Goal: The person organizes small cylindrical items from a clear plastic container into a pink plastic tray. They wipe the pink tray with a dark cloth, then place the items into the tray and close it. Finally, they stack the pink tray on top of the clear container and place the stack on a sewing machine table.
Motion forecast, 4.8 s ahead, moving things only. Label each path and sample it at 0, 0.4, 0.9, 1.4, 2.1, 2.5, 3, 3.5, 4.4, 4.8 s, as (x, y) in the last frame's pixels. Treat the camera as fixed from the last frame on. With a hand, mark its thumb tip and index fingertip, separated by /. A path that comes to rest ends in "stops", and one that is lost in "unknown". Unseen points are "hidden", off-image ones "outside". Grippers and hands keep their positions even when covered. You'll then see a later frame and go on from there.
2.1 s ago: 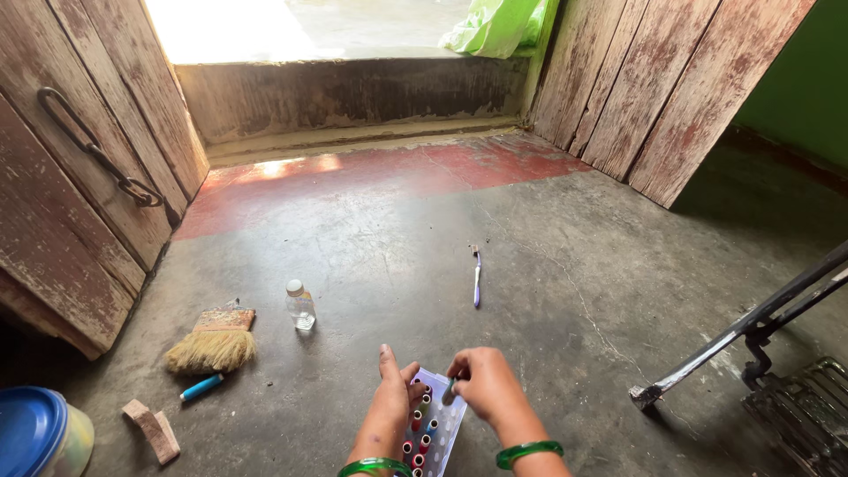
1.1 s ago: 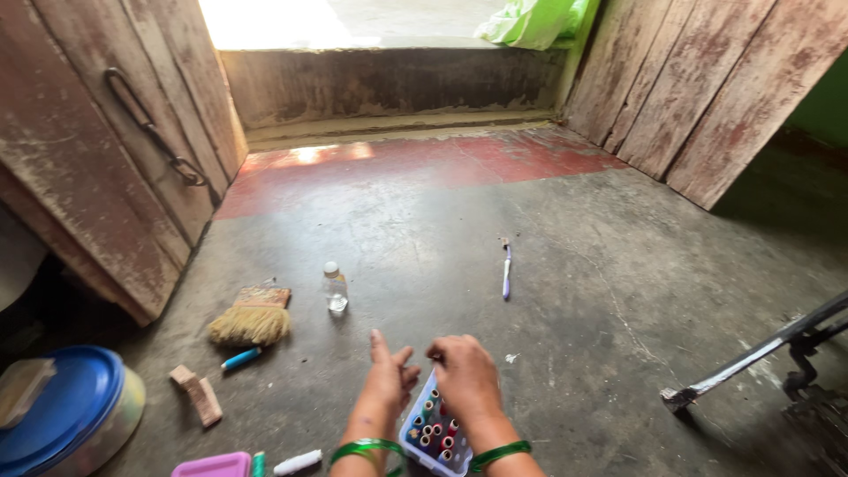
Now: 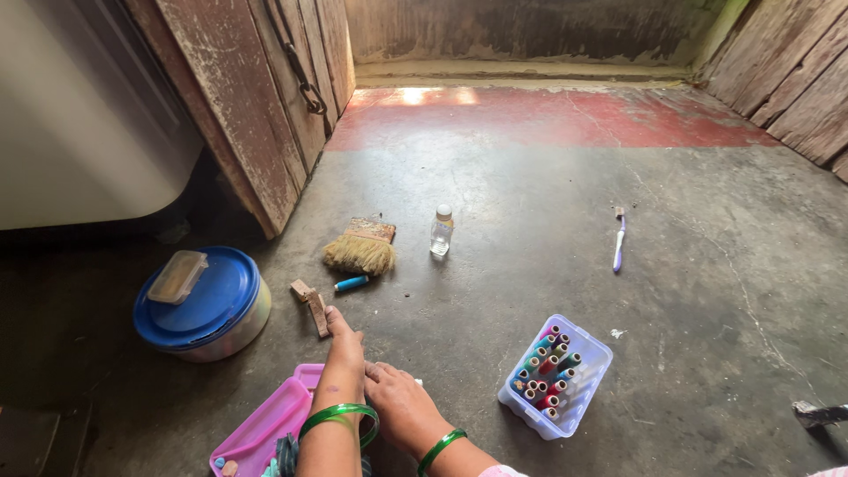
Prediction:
green thread spool: (376, 382) (374, 383) (415, 333) (537, 306) (594, 339) (577, 342) (573, 346) (574, 349) stops
left hand: (326, 288)/(352, 309) (320, 290)/(346, 309) (367, 250)/(389, 269) (492, 246)/(507, 267) (544, 272)/(557, 301) (547, 273)/(557, 305) (549, 270)/(560, 303) (527, 271)/(545, 301) (351, 304)/(381, 329) (371, 298)/(400, 323)
right hand: (369, 405)/(355, 379) (371, 412)/(364, 388) (410, 349)/(409, 330) (542, 315)/(540, 303) (609, 338)/(608, 326) (589, 340)/(587, 330) (586, 348)/(584, 351) (588, 325)/(582, 320) (418, 411)/(407, 415) (411, 461)/(401, 451)

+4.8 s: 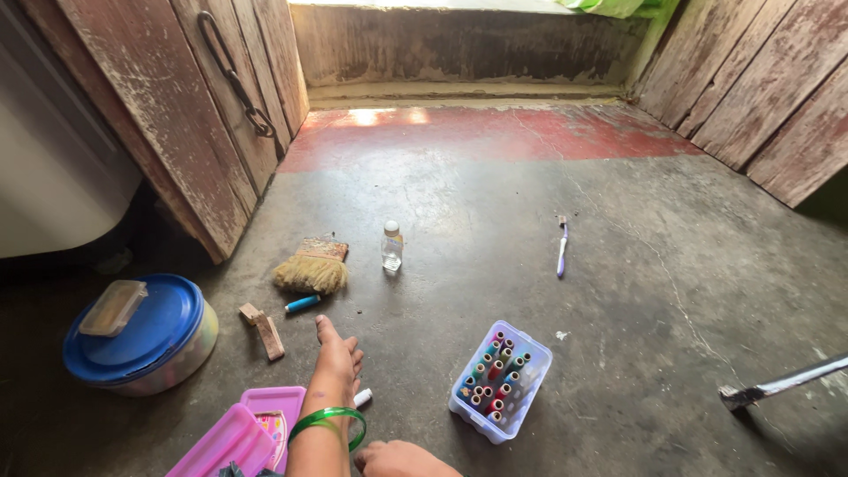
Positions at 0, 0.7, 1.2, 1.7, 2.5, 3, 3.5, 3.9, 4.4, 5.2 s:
blue-gray thread spool: hidden (456, 337) (550, 337) (545, 348) (535, 362) hidden hidden hidden hidden hidden
left hand: (322, 316)/(356, 339) (420, 283)/(443, 305) (510, 291)/(518, 317) (499, 292)/(511, 321) (487, 290)/(503, 320) (486, 290)/(502, 320) (492, 289)/(510, 318) (503, 289)/(516, 319) (499, 291)/(511, 322) (457, 287)/(480, 314)
right hand: outside/(360, 469) (455, 335)/(455, 320) (557, 332)/(552, 320) (545, 354)/(545, 346) (542, 356)/(539, 352) (538, 359)/(535, 356) (544, 355)/(540, 359) (546, 357)/(541, 360) (544, 359)/(543, 361) (510, 328)/(512, 326)

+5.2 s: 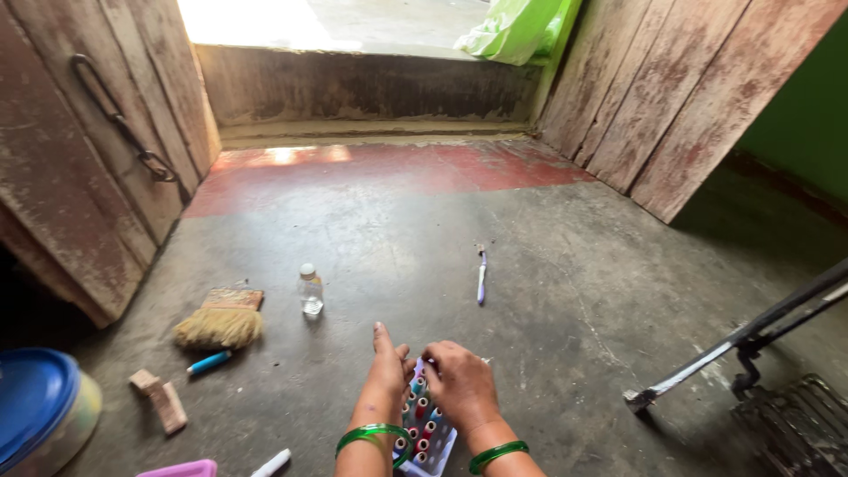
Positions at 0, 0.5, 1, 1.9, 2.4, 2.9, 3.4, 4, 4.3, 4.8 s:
white thread spool: (272, 464) (272, 464) outside (293, 427) (434, 383) (470, 368) (465, 390) (460, 398) (459, 402) (457, 409)
left hand: (378, 326)/(406, 349) (231, 385)/(280, 400) (178, 426)/(236, 439) (242, 359)/(274, 376) (389, 340)/(409, 367) (419, 340)/(434, 370) (415, 344)/(432, 374) (412, 348)/(428, 379) (410, 347)/(428, 377) (348, 348)/(383, 368)
right hand: (426, 364)/(429, 361) (308, 462)/(301, 466) outside (284, 438)/(281, 427) (447, 372)/(438, 365) (471, 382)/(468, 366) (465, 392)/(468, 377) (462, 396)/(470, 386) (459, 397)/(465, 388) (376, 375)/(378, 362)

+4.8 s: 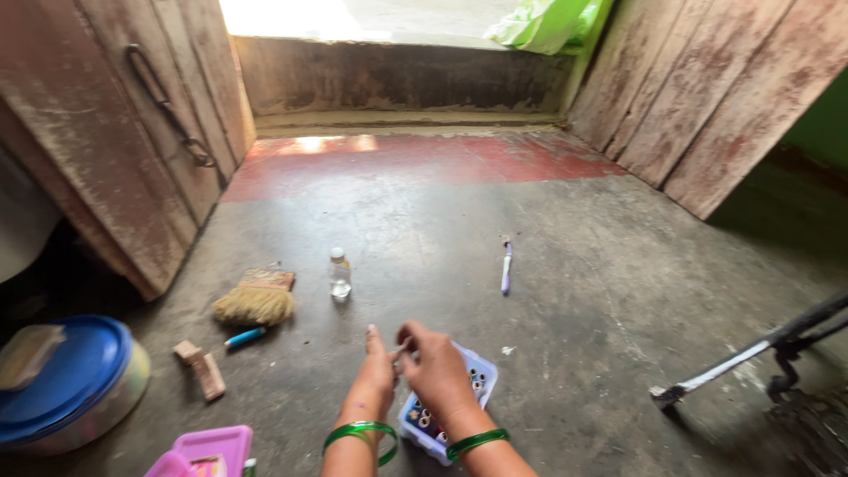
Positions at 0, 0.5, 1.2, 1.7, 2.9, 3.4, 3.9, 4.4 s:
olive green thread spool: (249, 468) (266, 469) (285, 470) (347, 404) (471, 383) (469, 392) hidden hidden
left hand: (372, 329)/(405, 350) (224, 400)/(268, 413) (215, 390)/(258, 403) (310, 352)/(340, 371) (438, 347)/(459, 381) (434, 350)/(457, 384) (390, 336)/(431, 368) (222, 411)/(275, 431)
right hand: (401, 352)/(404, 340) outside/(268, 467) outside (349, 388)/(346, 376) (479, 390)/(471, 389) (474, 397)/(472, 394) (443, 371)/(440, 366) outside

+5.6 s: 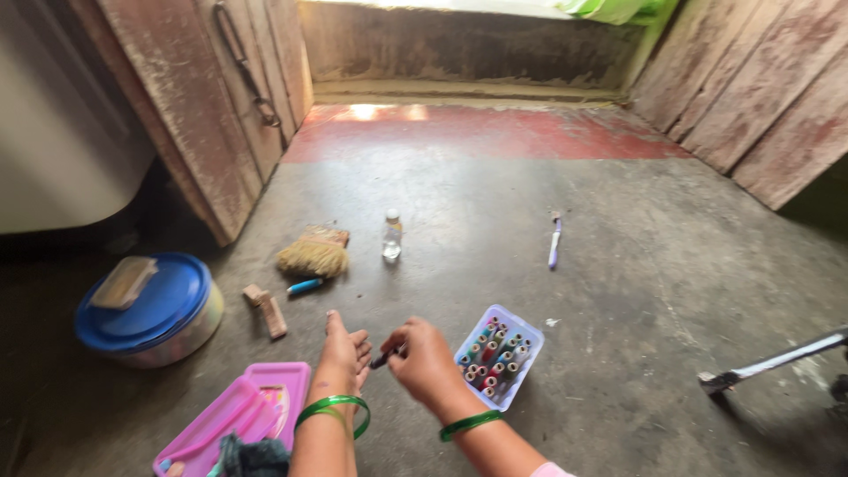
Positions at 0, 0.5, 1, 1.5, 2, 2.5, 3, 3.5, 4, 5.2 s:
black thread spool: (383, 358) (527, 331) (520, 344) (512, 354) (508, 355) (510, 355) (508, 356) hidden hidden hidden
blue thread spool: hidden hidden hidden hidden hidden hidden hidden hidden outside (503, 354)
left hand: (331, 312)/(366, 334) (465, 301)/(487, 334) (473, 305)/(493, 339) (469, 306)/(496, 340) (460, 308)/(482, 342) (458, 309)/(478, 342) (458, 309)/(479, 342) (394, 309)/(426, 338) (266, 400)/(299, 440) (433, 318)/(456, 354)
right hand: (394, 356)/(387, 351) (535, 321)/(523, 322) (518, 360)/(520, 346) (516, 367)/(514, 353) (512, 368)/(511, 357) (518, 367)/(514, 356) (514, 373)/(510, 355) (457, 355)/(455, 346) outside (515, 339)/(504, 332)

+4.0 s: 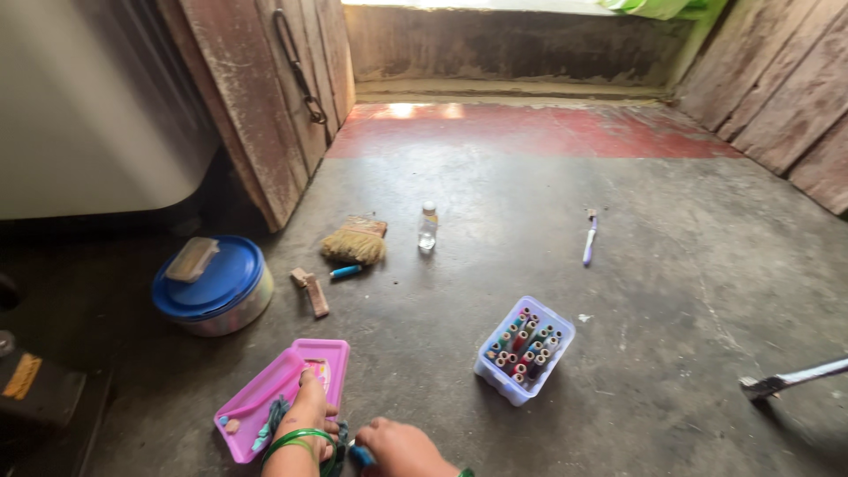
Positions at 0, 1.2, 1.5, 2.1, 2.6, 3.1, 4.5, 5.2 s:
dark cloth: (286, 427) (286, 427) (286, 427) (286, 427) (286, 427) (286, 427) (376, 384) (351, 377)
blue thread spool: (360, 454) (531, 335) (547, 360) hidden hidden hidden hidden hidden
left hand: (308, 369)/(336, 409) (464, 302)/(485, 339) (484, 305)/(500, 344) (485, 314)/(499, 353) (485, 316)/(499, 353) (387, 310)/(415, 339) (320, 364)/(304, 376) (319, 380)/(297, 392)
right hand: (370, 468)/(363, 447) (543, 322)/(533, 316) (553, 348)/(547, 341) (532, 363)/(528, 359) (533, 363)/(527, 358) (438, 340)/(435, 339) (344, 418)/(334, 374) (348, 407)/(348, 350)

